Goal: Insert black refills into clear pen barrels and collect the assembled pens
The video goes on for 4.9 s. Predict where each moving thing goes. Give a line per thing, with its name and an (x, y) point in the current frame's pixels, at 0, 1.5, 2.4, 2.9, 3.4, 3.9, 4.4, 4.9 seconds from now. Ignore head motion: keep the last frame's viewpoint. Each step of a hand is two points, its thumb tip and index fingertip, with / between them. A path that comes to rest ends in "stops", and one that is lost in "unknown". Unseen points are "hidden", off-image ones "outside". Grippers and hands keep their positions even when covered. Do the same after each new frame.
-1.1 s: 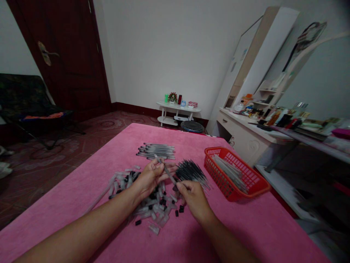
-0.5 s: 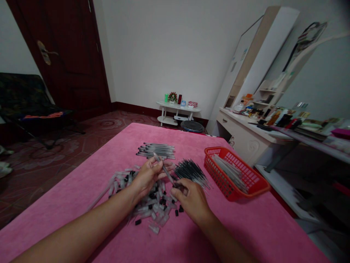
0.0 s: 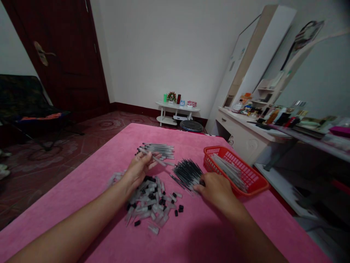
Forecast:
clear pen barrel: (157, 159) (170, 171) (172, 183) (160, 158) (164, 166) (166, 169) stops
left hand: (153, 153)/(153, 153) (161, 177)/(172, 175) (172, 184)/(167, 193) (159, 159)/(158, 166) (161, 162)/(159, 158) (165, 164)/(162, 161) stops
right hand: (197, 184)/(201, 185) (181, 188)/(177, 179) (180, 189)/(178, 193) (184, 187)/(184, 188) (175, 193)/(173, 194) (178, 184)/(176, 189) (178, 183)/(177, 187) (177, 184)/(178, 186)

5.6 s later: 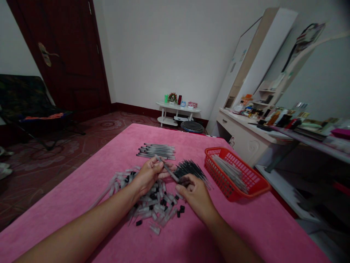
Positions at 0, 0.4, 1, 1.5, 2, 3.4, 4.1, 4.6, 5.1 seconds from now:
clear pen barrel: (168, 170) (169, 171) (164, 165) (156, 156) (157, 157) (159, 160) (170, 167) (227, 160) hidden
black pen refill: hidden hidden (181, 181) (204, 162) (232, 165) hidden hidden hidden hidden
left hand: (167, 164)/(164, 162) (166, 164)/(164, 161) (163, 160)/(161, 160) (151, 151)/(152, 151) (153, 153)/(154, 152) (155, 153)/(155, 153) (172, 166)/(172, 166) (152, 165)/(159, 160) (151, 163)/(154, 163)
right hand: (178, 185)/(179, 185) (179, 185)/(178, 188) (185, 183)/(185, 176) (215, 169)/(213, 171) (239, 166)/(237, 167) (188, 180)/(184, 177) (180, 181)/(176, 171) (234, 163)/(234, 160) (189, 178)/(186, 174)

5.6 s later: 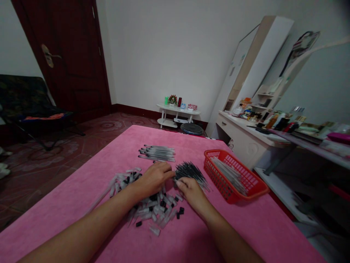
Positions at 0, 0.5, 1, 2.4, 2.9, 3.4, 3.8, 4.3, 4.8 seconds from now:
clear pen barrel: (173, 176) (157, 163) (162, 165) (165, 156) (166, 157) stops
left hand: (167, 178)/(174, 177) (154, 164)/(155, 168) (157, 166)/(165, 164) (162, 150)/(159, 150) (164, 151)/(159, 151) stops
right hand: (176, 182)/(176, 189) (184, 182)/(182, 183) (176, 178)/(174, 174) (177, 158)/(176, 167) (177, 160)/(176, 169) unknown

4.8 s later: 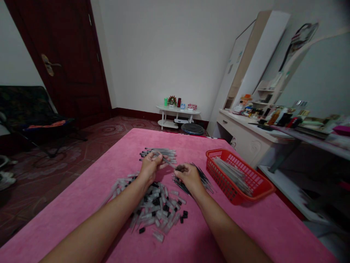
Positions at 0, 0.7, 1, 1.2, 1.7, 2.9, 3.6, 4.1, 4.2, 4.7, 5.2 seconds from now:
clear pen barrel: (166, 162) (166, 164) (166, 164) (166, 165) (157, 156) (172, 164) (226, 159) hidden hidden hidden hidden
clear pen barrel: hidden hidden hidden hidden hidden hidden hidden (157, 164) (158, 165) (171, 167) (172, 170)
left hand: (165, 155)/(160, 155) (164, 155)/(160, 155) (163, 155)/(160, 155) (164, 155)/(160, 155) (157, 150)/(154, 151) (173, 158)/(170, 159) (162, 180)/(165, 180) (153, 165)/(157, 163) (153, 165)/(156, 164) (165, 167)/(171, 167) (168, 168)/(171, 170)
right hand: (174, 170)/(176, 172) (174, 172)/(174, 175) (174, 174)/(174, 175) (175, 174)/(174, 175) (167, 180)/(169, 176) (179, 173)/(179, 172) (232, 165)/(234, 166) (215, 157)/(215, 157) (210, 158)/(210, 158) (179, 175)/(179, 171) (177, 171)/(182, 183)

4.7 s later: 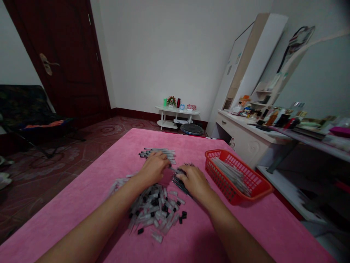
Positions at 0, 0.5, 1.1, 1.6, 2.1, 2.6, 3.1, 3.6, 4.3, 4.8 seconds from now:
clear pen barrel: (170, 167) (171, 170) (149, 150) (164, 159) (165, 161) (167, 162) (167, 162) (167, 162) (167, 162) (163, 160)
left hand: (164, 167)/(170, 168) (167, 168)/(170, 170) (150, 146)/(149, 144) (160, 153)/(158, 151) (164, 156)/(161, 154) (165, 155)/(161, 154) (166, 155)/(162, 154) (166, 156)/(162, 154) (166, 156)/(161, 154) (162, 153)/(159, 152)
right hand: (178, 175)/(178, 171) (176, 171)/(181, 183) (173, 179)/(167, 174) (174, 166)/(171, 171) (174, 169)/(173, 174) (175, 169)/(174, 173) (176, 168)/(173, 175) (174, 171)/(174, 173) (174, 168)/(174, 175) (173, 172)/(174, 176)

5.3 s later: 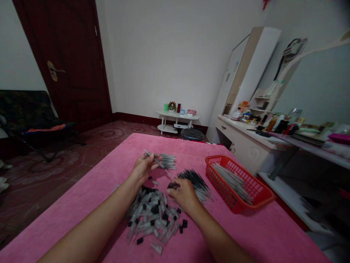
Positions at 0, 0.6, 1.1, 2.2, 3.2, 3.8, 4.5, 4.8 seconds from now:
clear pen barrel: (157, 162) (160, 163) (161, 164) (228, 162) hidden hidden hidden hidden
clear pen barrel: hidden hidden hidden hidden (171, 173) (173, 176) (174, 176) (162, 163)
left hand: (155, 155)/(153, 155) (159, 158)/(157, 157) (160, 158)/(158, 157) (160, 168)/(162, 164) (163, 174)/(173, 171) (168, 176)/(172, 178) (173, 176)/(167, 181) (163, 159)/(160, 167)
right hand: (169, 191)/(167, 191) (174, 177)/(172, 175) (182, 188)/(178, 185) (236, 167)/(237, 167) (185, 180)/(184, 171) (178, 180)/(184, 190) (179, 176)/(180, 188) (183, 174)/(180, 178)

